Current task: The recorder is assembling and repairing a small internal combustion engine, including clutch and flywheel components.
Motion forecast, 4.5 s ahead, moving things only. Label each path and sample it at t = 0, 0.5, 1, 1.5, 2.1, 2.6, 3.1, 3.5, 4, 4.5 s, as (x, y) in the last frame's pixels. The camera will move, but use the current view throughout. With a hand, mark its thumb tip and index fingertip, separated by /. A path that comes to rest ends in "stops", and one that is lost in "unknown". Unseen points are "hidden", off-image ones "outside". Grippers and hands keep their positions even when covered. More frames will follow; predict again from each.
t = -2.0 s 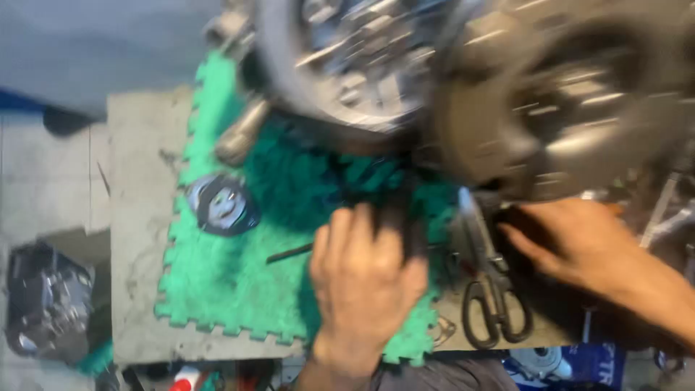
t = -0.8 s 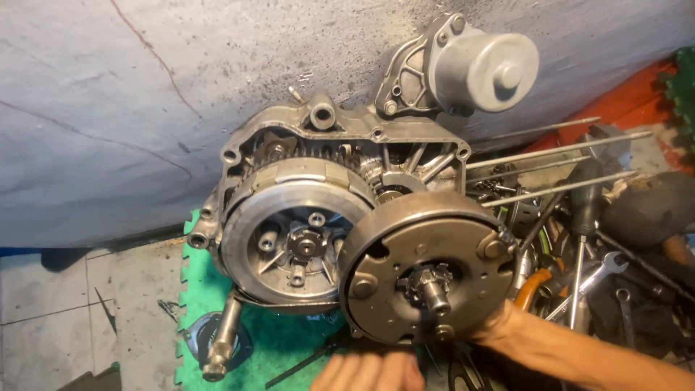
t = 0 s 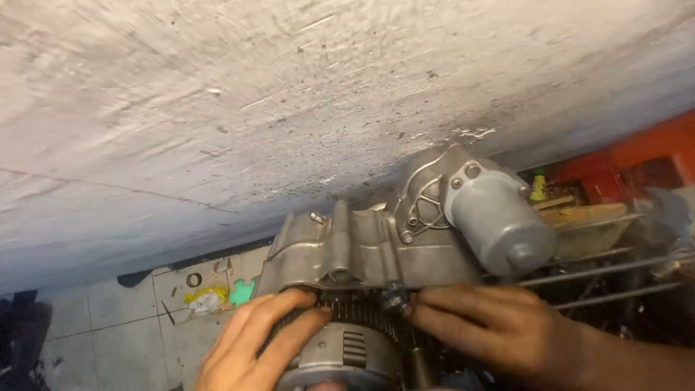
left hand: (333, 376)/(320, 315) (288, 357)/(296, 322) unknown
right hand: (450, 340)/(420, 309) (484, 350)/(476, 328) outside outside outside outside outside outside outside/(462, 380) outside

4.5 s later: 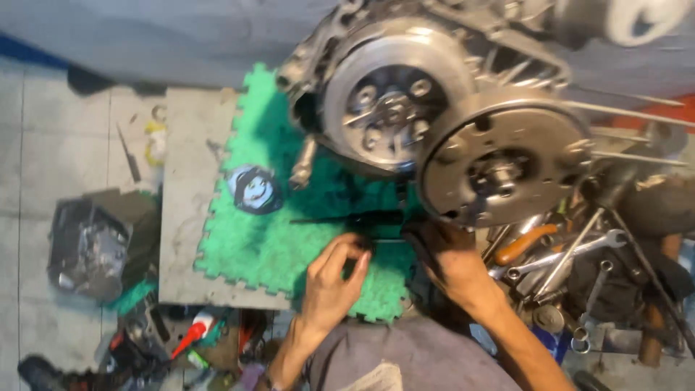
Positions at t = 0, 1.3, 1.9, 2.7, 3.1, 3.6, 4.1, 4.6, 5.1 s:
left hand: (371, 258)/(362, 254) (459, 244)/(454, 237) (238, 283)/(228, 280) (163, 294)/(152, 293) (402, 289)/(411, 270) (563, 262)/(570, 244) (470, 249)/(486, 225) (455, 262)/(485, 247) (453, 255)/(479, 236)
right hand: (419, 248)/(410, 228) (484, 251)/(494, 233) (257, 278)/(223, 271) (157, 267)/(142, 261) (412, 296)/(410, 283) (661, 313)/(664, 311) (670, 295)/(681, 294) (541, 314)/(556, 311) (535, 319)/(547, 326)

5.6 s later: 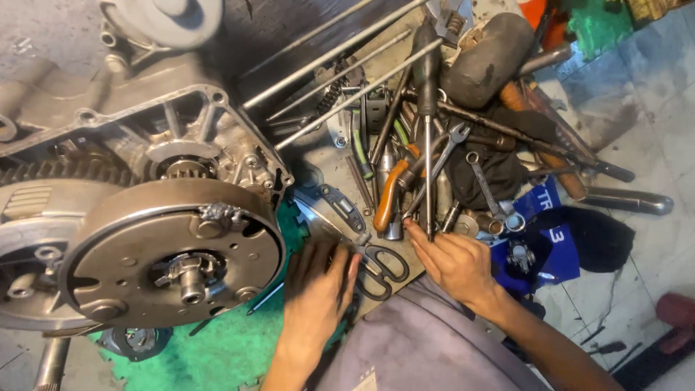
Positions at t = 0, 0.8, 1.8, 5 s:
left hand: (358, 261)/(347, 254) (361, 227)/(370, 202) (355, 249)/(347, 218) unknown
right hand: (418, 243)/(410, 221) (425, 169)/(426, 157) (413, 184)/(408, 169) (169, 92)/(172, 76)

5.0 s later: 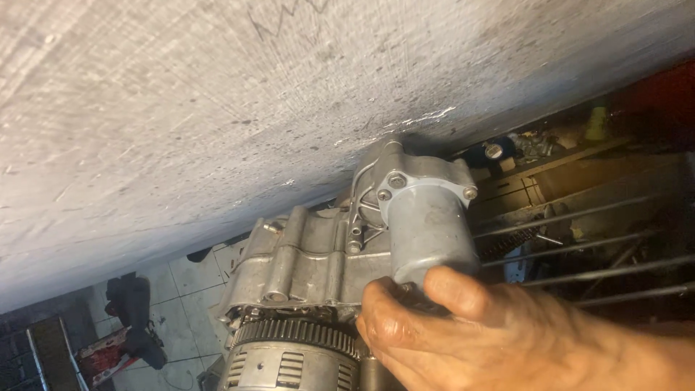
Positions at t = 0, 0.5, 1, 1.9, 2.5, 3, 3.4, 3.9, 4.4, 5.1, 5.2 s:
right hand: (390, 336)/(394, 315) (394, 342)/(376, 310) outside outside outside outside outside outside outside outside outside

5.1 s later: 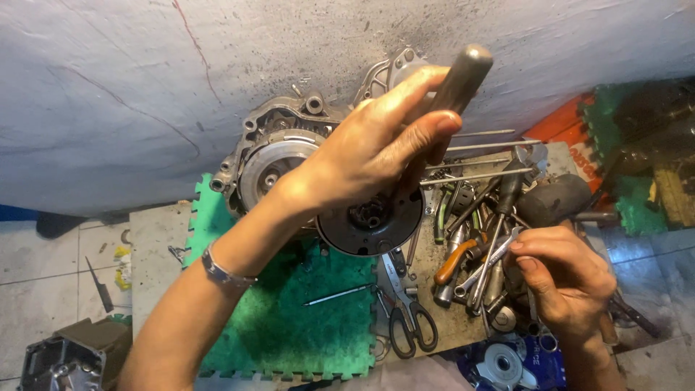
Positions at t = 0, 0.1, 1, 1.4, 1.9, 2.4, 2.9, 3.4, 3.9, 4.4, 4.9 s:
black-handled screwdriver: (439, 122) (437, 122) (424, 105) (421, 106) (407, 112) (424, 112) (416, 103) (307, 263) (345, 321) (340, 297) (362, 298)
left hand: (454, 119)/(463, 72) (442, 119)/(459, 77) (439, 105)/(435, 69) (443, 102)/(438, 62) (424, 110)/(416, 92) (438, 111)/(432, 91) (431, 106)/(432, 76) (370, 224)/(324, 225) (381, 320)/(362, 315) (368, 314)/(362, 292) (392, 322)/(388, 298)
right hand: (521, 255)/(521, 245) (517, 254)/(518, 245) (490, 252)/(517, 248) (473, 211)/(475, 195) (413, 143)/(407, 118) (388, 159)/(385, 149) (448, 136)/(433, 113) (474, 181)/(465, 172) (387, 278)/(382, 274) (423, 201)/(427, 198) (441, 174)/(441, 156)

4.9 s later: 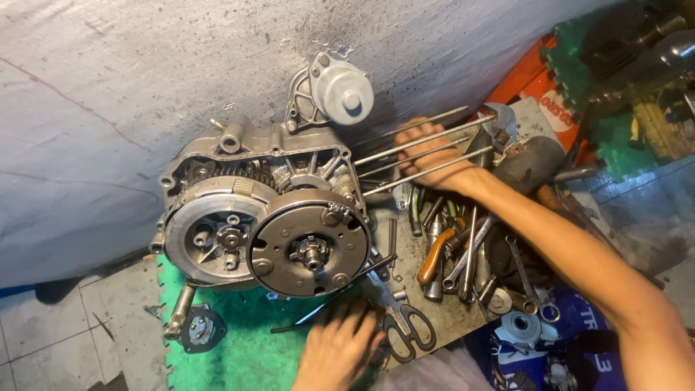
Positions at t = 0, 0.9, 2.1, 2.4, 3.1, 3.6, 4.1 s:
dark timing chain: hidden (404, 143) (411, 133) (409, 133) (411, 140) (419, 139) (412, 139)
left hand: (380, 335)/(372, 312) (363, 270)/(333, 235) (348, 281)/(340, 214) (353, 275)/(328, 217) (367, 265)/(319, 217) (342, 272)/(291, 242) (351, 271)/(309, 249)
right hand: (404, 163)/(400, 143) (425, 131)/(430, 114) (450, 123)/(439, 130) (450, 125)/(447, 124) (445, 131)/(445, 139) (454, 131)/(450, 139) (450, 128)/(450, 133)

